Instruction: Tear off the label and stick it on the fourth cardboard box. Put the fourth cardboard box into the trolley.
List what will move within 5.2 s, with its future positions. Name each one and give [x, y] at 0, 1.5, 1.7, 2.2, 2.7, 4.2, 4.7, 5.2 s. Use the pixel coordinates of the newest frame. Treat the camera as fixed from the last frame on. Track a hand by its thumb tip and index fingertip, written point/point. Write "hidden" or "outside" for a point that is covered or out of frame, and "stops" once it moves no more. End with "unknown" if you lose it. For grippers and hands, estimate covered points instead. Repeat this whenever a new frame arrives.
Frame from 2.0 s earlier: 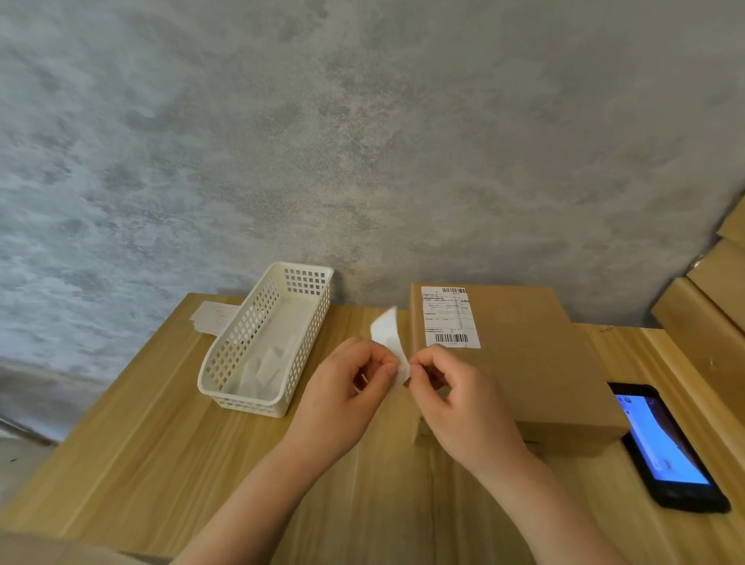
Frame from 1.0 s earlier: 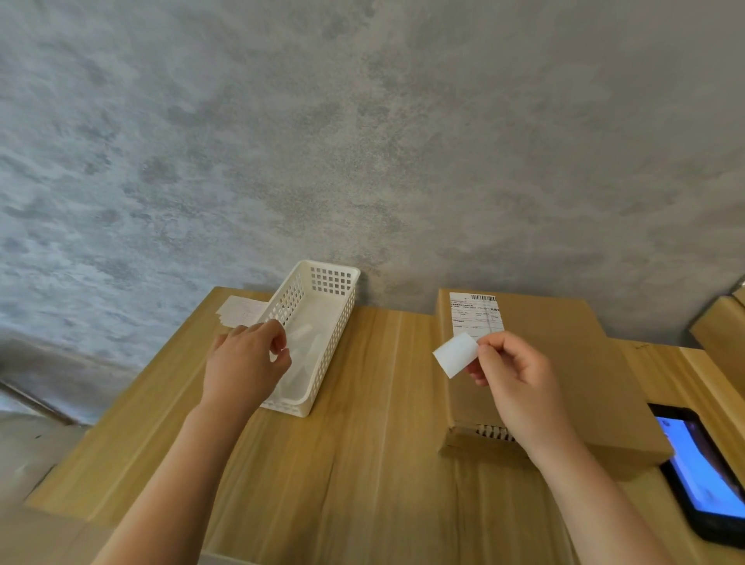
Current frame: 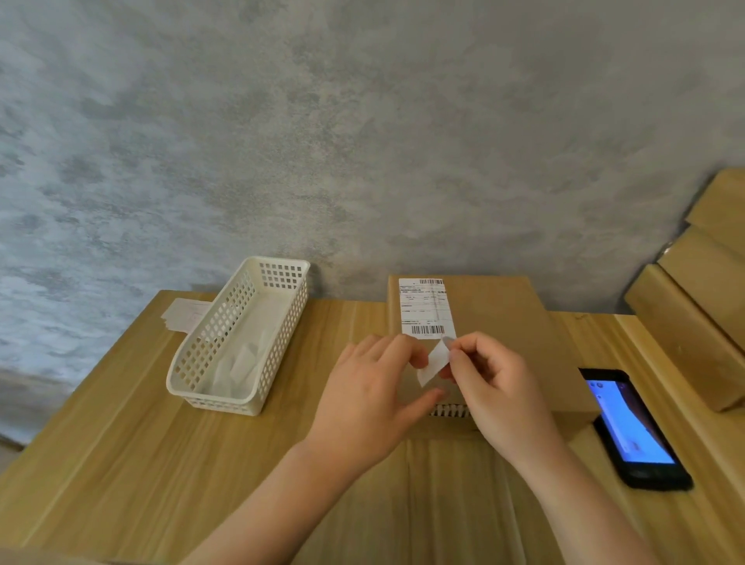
cardboard box with black printed edge marks: [483, 338] [483, 338] [483, 338] [483, 338] [483, 338] [117, 405] outside outside
white label with red print: [434, 362] [442, 380] [443, 381] [447, 382] [446, 384] [70, 492] outside outside
left hand: [444, 388]/[423, 367] [417, 380]/[409, 383] [414, 382]/[401, 370] [441, 408]/[420, 362] [372, 376]/[373, 354] outside/[24, 512] outside outside
right hand: [451, 349]/[438, 360] [471, 378]/[494, 396] [471, 381]/[487, 379] [460, 404]/[477, 365] [586, 371]/[576, 349] [289, 377]/[251, 373] outside outside

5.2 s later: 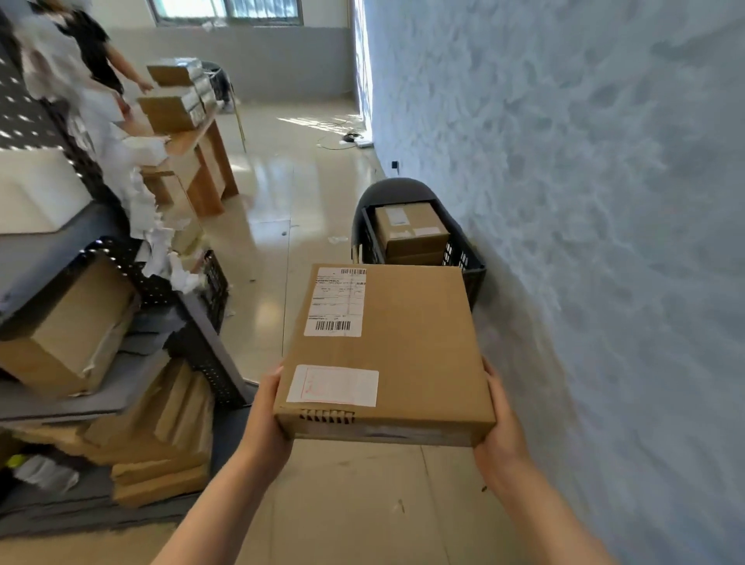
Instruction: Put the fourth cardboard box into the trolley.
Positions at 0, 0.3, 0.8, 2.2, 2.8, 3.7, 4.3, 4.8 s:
cardboard box with black printed edge marks: [387, 350] [407, 273] [428, 241] [422, 265] [423, 262] stops
white label with red print: [334, 386] [368, 299] [404, 251] hidden hidden hidden hidden hidden
left hand: [296, 373]/[327, 378] [343, 286]/[362, 287] [386, 236]/[395, 241] [391, 243]/[390, 259] [402, 250]/[395, 251] [409, 246]/[392, 241] [429, 239]/[436, 233] [516, 314]/[534, 317]
right hand: [480, 366]/[465, 347] [475, 283]/[466, 274] [473, 240]/[464, 246] [442, 239]/[445, 255] [444, 241]/[451, 244] [448, 255]/[443, 241] [467, 242]/[473, 233] [549, 354]/[573, 352]

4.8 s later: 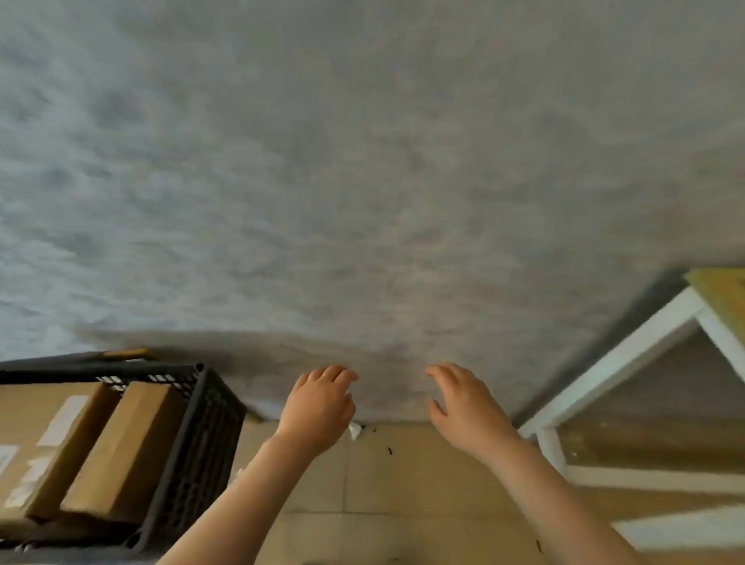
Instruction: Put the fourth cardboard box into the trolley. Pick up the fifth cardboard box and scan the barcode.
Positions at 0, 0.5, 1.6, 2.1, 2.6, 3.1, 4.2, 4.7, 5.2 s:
left hand: [351, 392]/[357, 370] outside outside outside outside outside outside outside outside
right hand: [427, 393]/[424, 364] outside outside outside outside outside outside outside outside

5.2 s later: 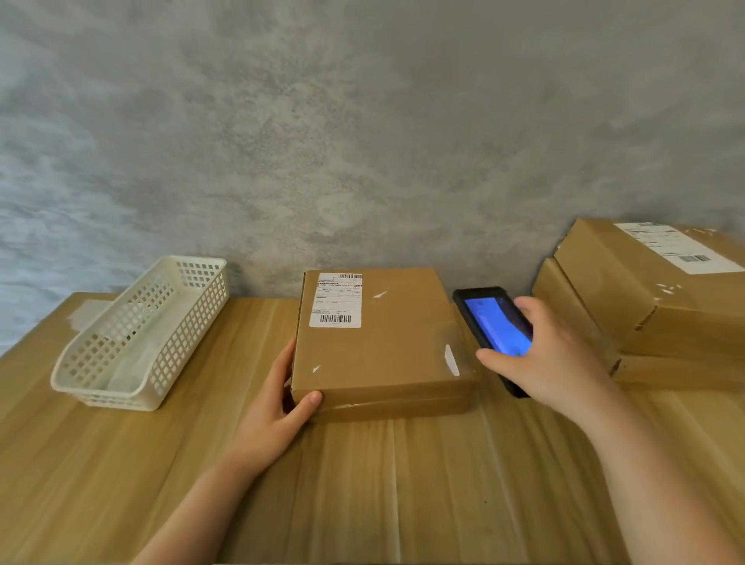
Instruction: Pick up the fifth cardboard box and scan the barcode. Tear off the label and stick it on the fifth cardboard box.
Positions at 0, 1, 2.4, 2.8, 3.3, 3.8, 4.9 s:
black handheld scanner with blue screen: [498, 332] [418, 367] [507, 386] [525, 396] stops
white label with red print: hidden hidden hidden hidden [73, 314] [105, 315] [221, 339]
left hand: [324, 389]/[298, 338] [314, 392]/[295, 339] [313, 388]/[297, 342] [236, 391]/[242, 364] [42, 336]/[56, 323] [96, 330]/[114, 322] [184, 339]/[207, 333]
right hand: [476, 354]/[513, 301] [396, 389]/[420, 333] [488, 396]/[528, 369] [419, 348]/[426, 323] [203, 359]/[212, 333] [183, 388]/[199, 356] [221, 320]/[239, 314]

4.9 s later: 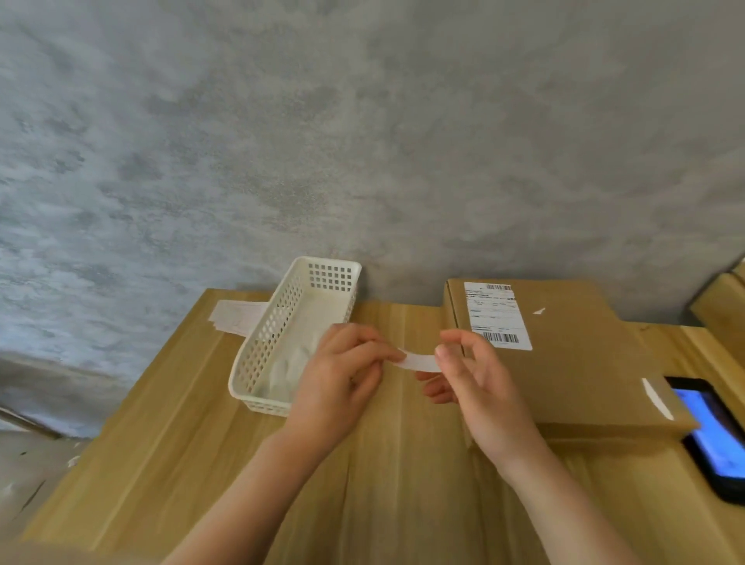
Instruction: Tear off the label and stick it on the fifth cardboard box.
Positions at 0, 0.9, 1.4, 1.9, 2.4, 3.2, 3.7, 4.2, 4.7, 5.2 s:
white label with red print: [417, 362] [549, 369] [543, 347] [526, 342] [511, 347] [504, 339] [528, 342] [547, 367] [554, 379] [560, 381]
left hand: [378, 360]/[397, 354] [488, 391]/[496, 390] [491, 375]/[499, 381] [483, 369]/[494, 374] [526, 363]/[530, 362] [513, 366]/[526, 366] [523, 363]/[528, 360] [490, 353]/[500, 358] [511, 369]/[510, 378] [519, 375]/[520, 383]
right hand: [438, 348]/[436, 336] [590, 374]/[596, 349] [582, 349]/[587, 327] [558, 344]/[560, 319] [534, 368]/[524, 354] [532, 361]/[524, 359] [551, 333]/[522, 311] [549, 345]/[549, 343] [550, 357]/[556, 353] [555, 357]/[558, 356]

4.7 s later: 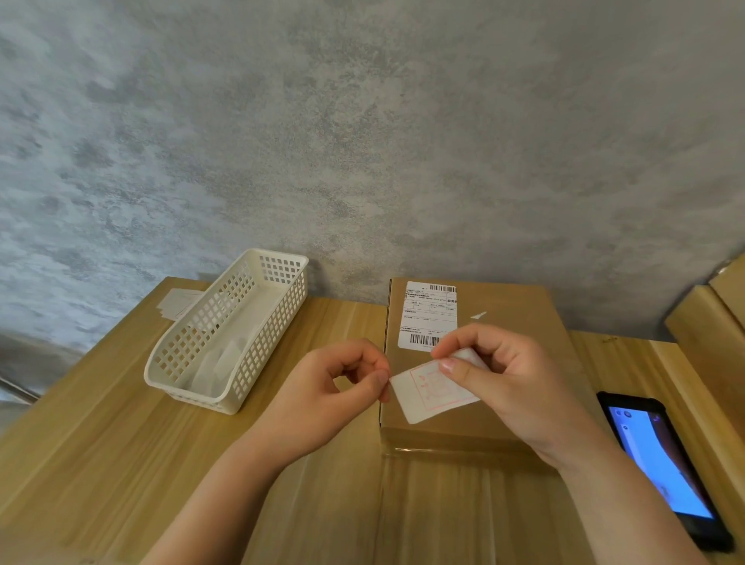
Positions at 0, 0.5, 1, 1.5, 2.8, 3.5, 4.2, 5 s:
white label with red print: [436, 387] [442, 389] [438, 383] [404, 389] [420, 330] [410, 341] [454, 371] [436, 393]
translucent label backing paper: hidden hidden hidden [402, 389] [226, 305] [214, 370] stops
left hand: [387, 373]/[391, 383] [395, 379]/[399, 388] [397, 373]/[402, 385] [402, 366]/[404, 372] [213, 316]/[219, 324] [334, 340]/[340, 338] [478, 407]/[444, 389] [408, 369]/[400, 381]
right hand: [438, 363]/[432, 358] [443, 363]/[437, 362] [429, 360]/[433, 343] [407, 378]/[410, 384] [443, 315]/[428, 328] [427, 326]/[417, 342] [472, 378]/[448, 387] [477, 392]/[483, 413]

